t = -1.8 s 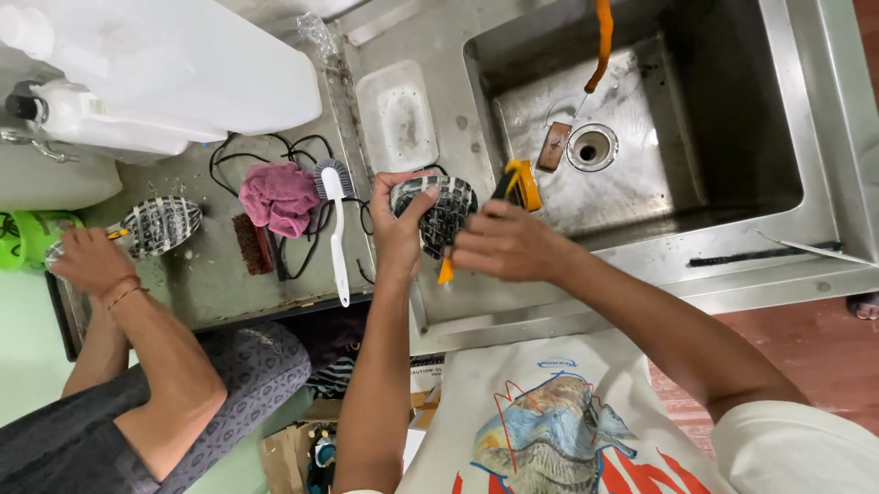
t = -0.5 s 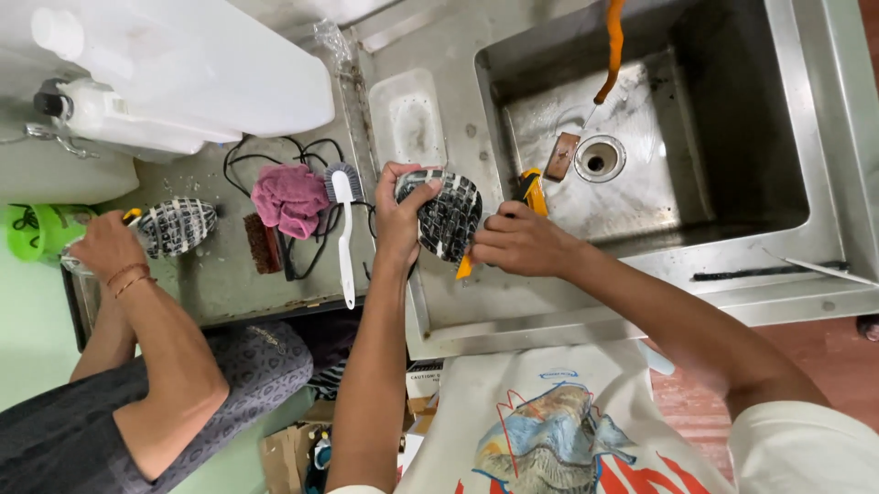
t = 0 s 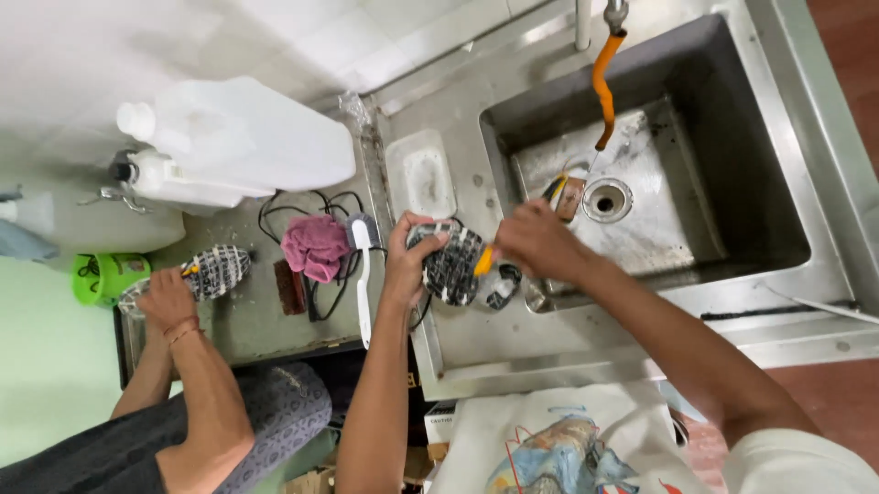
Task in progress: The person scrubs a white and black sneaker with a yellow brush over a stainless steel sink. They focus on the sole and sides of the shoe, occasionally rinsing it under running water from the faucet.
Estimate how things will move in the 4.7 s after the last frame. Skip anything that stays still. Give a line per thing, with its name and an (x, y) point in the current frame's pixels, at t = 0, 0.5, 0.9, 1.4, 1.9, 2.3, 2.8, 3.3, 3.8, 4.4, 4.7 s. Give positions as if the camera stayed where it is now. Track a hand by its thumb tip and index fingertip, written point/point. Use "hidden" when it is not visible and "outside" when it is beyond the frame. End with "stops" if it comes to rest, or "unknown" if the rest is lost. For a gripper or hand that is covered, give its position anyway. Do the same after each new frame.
white and black sneaker: (457, 265) (461, 269) (503, 232) (581, 210) (569, 239) (569, 239) (577, 233) (579, 233) (586, 217) (566, 232) (558, 252)
yellow and black wire brush: (522, 224) (585, 290) (596, 331) stops
orange faucet hose: (603, 91) (603, 91) (603, 91) (614, 123) (611, 123) (625, 115) (668, 82) (682, 63) (639, 97) (618, 123) (588, 100)
left hand: (447, 232)/(435, 223) (417, 248)/(400, 246) (450, 220)/(431, 220) (571, 208)/(551, 190) (547, 242)/(537, 229) (547, 243)/(539, 229) (556, 225)/(561, 224) (570, 224)/(565, 217) (589, 252)/(561, 220) (553, 319)/(510, 294) (552, 326)/(484, 294)
right hand: (488, 248)/(503, 246) (571, 303)/(559, 296) (607, 281)/(596, 262) (632, 157)/(628, 141) (647, 180)/(645, 177) (640, 186)/(639, 185) (628, 183)/(625, 184) (624, 178)/(622, 178) (657, 164)/(662, 173) (682, 209)/(670, 217) (645, 181)/(643, 184)

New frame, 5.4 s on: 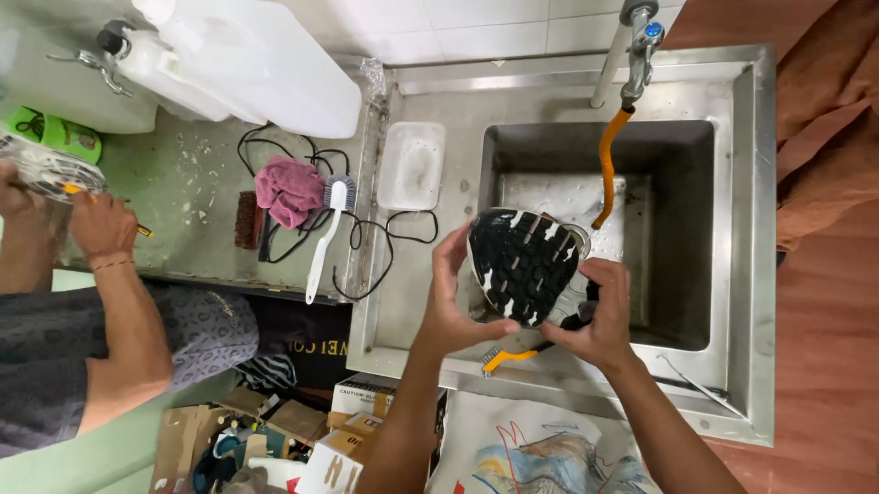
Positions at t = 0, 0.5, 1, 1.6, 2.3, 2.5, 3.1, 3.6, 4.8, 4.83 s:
white and black sneaker: (533, 270) (524, 279) (529, 282) (539, 255) (483, 264) (468, 263) (439, 270) (400, 300) (392, 312) (392, 312)
yellow and black wire brush: (529, 353) (529, 353) (529, 353) (529, 353) (529, 353) (529, 352) (537, 332) (582, 245) (596, 229) (591, 236)
left hand: (523, 334)/(465, 227) (485, 261)/(465, 228) (483, 283)/(466, 227) (526, 326)/(448, 263) (420, 281)/(424, 290) (408, 268)/(428, 280) (385, 273)/(405, 297) (347, 305)/(372, 321) (337, 330)/(375, 327) (338, 328)/(372, 331)
right hand: (538, 318)/(581, 267) (531, 332)/(572, 284) (538, 339)/(576, 290) (531, 313)/(576, 275) (541, 314)/(546, 292) (540, 373)/(526, 346) (548, 344)/(538, 333) (582, 256)/(584, 247) (595, 243)/(598, 232) (595, 245)/(596, 234)

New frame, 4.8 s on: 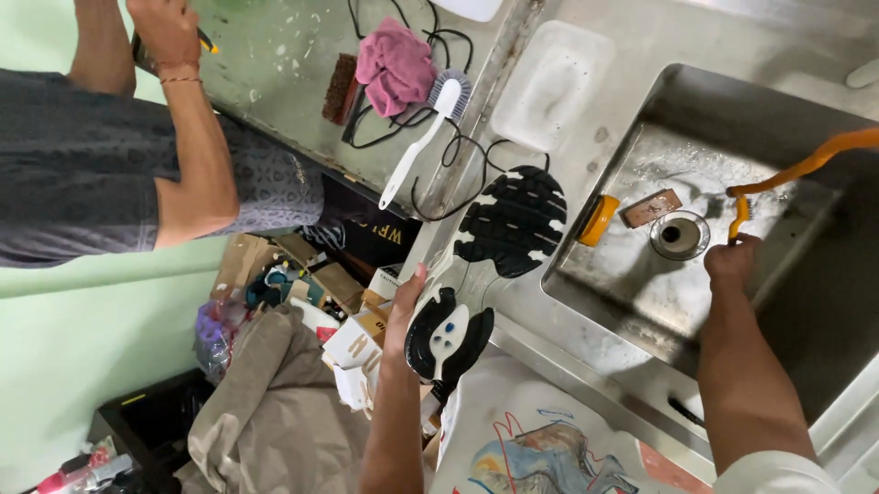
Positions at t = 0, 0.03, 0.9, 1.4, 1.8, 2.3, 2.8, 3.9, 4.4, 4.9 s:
white and black sneaker: (483, 268) (484, 268) (568, 343) (584, 383) (600, 372) (607, 343) (625, 356) (612, 361) (609, 344) (609, 330)
yellow and black wire brush: (735, 231) (724, 236) (784, 465) outside outside (665, 461) (643, 480) (636, 471) (645, 453) (647, 445)
left hand: (421, 266)/(460, 274) (422, 265)/(456, 278) (419, 372)/(513, 300) (426, 408)/(512, 326) (451, 408)/(534, 327) (475, 393)/(550, 320) (488, 445)/(527, 327) (498, 442)/(562, 335) (499, 428)/(555, 312) (504, 413)/(559, 305)
right hand: (726, 248)/(737, 236) (725, 250)/(734, 238) (793, 482)/(797, 437) outside (676, 473)/(753, 470) (733, 460)/(679, 428) (647, 485)/(658, 447) (640, 468)/(662, 451) (644, 458)/(663, 439) (640, 445)/(659, 432)

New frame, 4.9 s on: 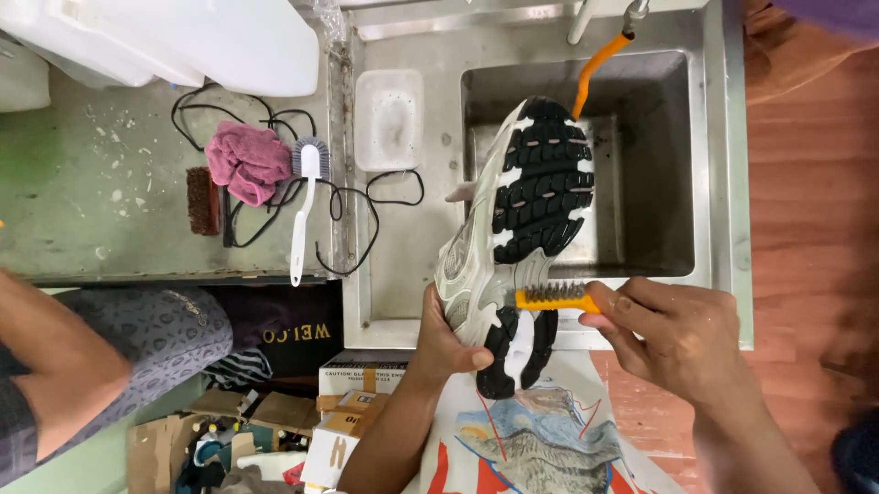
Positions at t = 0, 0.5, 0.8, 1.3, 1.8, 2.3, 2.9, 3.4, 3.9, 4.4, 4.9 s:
white and black sneaker: (519, 247) (521, 246) (530, 247) (511, 249) (487, 246) (494, 281) (550, 257) (569, 256) (574, 255) (590, 257) (593, 265)
yellow and black wire brush: (588, 299) (587, 295) (594, 284) (580, 281) (550, 329) (543, 352) (633, 317) (655, 312) (629, 317) (638, 308) (642, 314)
left hand: (483, 355)/(477, 258) (485, 347)/(475, 257) (493, 340)/(478, 261) (497, 333)/(489, 257) (504, 351)/(448, 319) (436, 328)/(440, 282) (497, 305)/(483, 274) (514, 295)/(500, 270) (512, 288)/(523, 265) (536, 287)/(555, 264) (537, 285)/(552, 279)
right hand: (588, 312)/(593, 294) (589, 308)/(594, 286) (601, 290)/(600, 280) (581, 295)/(583, 275) (578, 330)/(556, 319) (542, 364)/(546, 350) (639, 322)/(644, 315) (676, 310)/(661, 301) (662, 307)/(633, 298) (670, 293)/(641, 289) (667, 301)/(644, 295)

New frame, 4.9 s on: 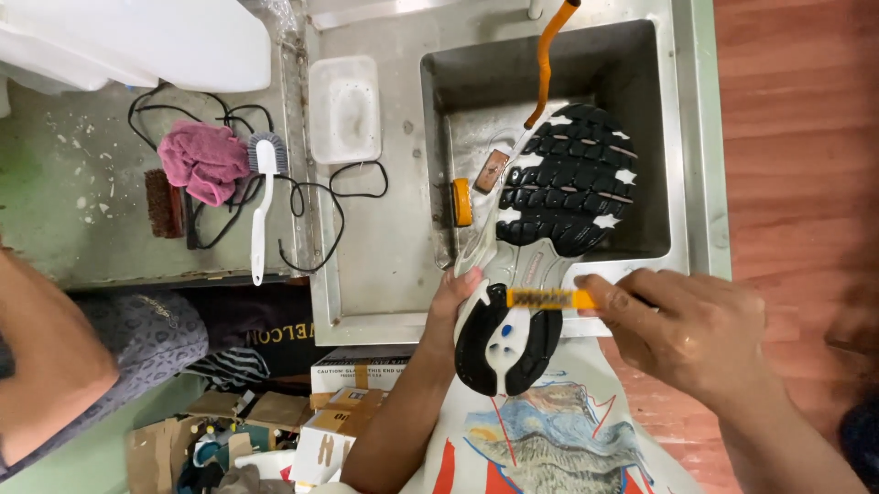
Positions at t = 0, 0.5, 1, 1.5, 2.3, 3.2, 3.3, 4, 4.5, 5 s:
white and black sneaker: (538, 250) (533, 252) (522, 252) (514, 258) (518, 249) (558, 263) (557, 262) (546, 248) (548, 239) (554, 244)
yellow and black wire brush: (581, 299) (581, 313) (573, 299) (590, 273) (611, 301) (624, 328) (632, 330) (629, 316) (642, 311) (640, 287)
left hand: (480, 273)/(499, 266) (476, 282)/(497, 265) (469, 280)/(492, 255) (466, 286)/(486, 267) (465, 310)/(464, 278) (517, 323)/(484, 338) (513, 318)/(488, 333) (512, 306)/(489, 321) (513, 299)/(491, 313) (521, 285)/(520, 283)
right hand: (606, 285)/(582, 279) (603, 307)/(580, 295) (587, 303)/(577, 291) (608, 263)/(594, 263) (610, 314)/(610, 294) (626, 341)/(625, 317) (634, 344)/(633, 321) (632, 319)/(638, 299) (645, 321)/(647, 300) (663, 281)/(644, 265)

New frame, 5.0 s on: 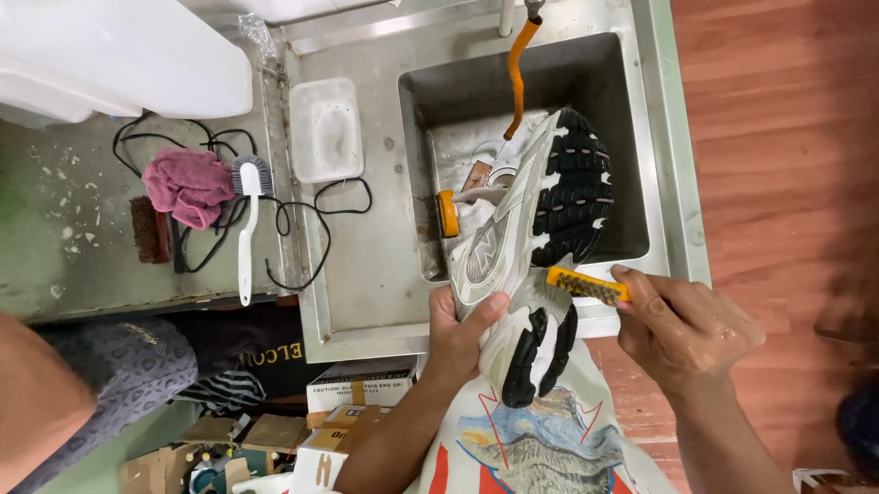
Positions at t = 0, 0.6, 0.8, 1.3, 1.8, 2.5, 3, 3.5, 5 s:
white and black sneaker: (533, 254) (523, 255) (516, 257) (505, 252) (505, 253) (500, 259) (501, 257) (508, 269) (511, 262)
yellow and black wire brush: (615, 292) (603, 282) (612, 280) (601, 292) (586, 312) (592, 306) (655, 304) (598, 302) (562, 307)
left hand: (503, 296)/(502, 294) (506, 293)/(494, 315) (501, 294)/(490, 317) (502, 302)/(465, 334) (502, 303)/(459, 338) (491, 300)/(458, 334) (431, 294)/(466, 270) (452, 338)/(489, 279) (457, 307)/(468, 264)
right hand: (636, 285)/(617, 271) (610, 286)/(605, 267) (611, 284)/(615, 278) (604, 293)/(607, 284) (606, 303)/(589, 300) (594, 314)/(591, 299) (650, 315)/(662, 322) (598, 307)/(602, 294) (563, 314)/(568, 295)

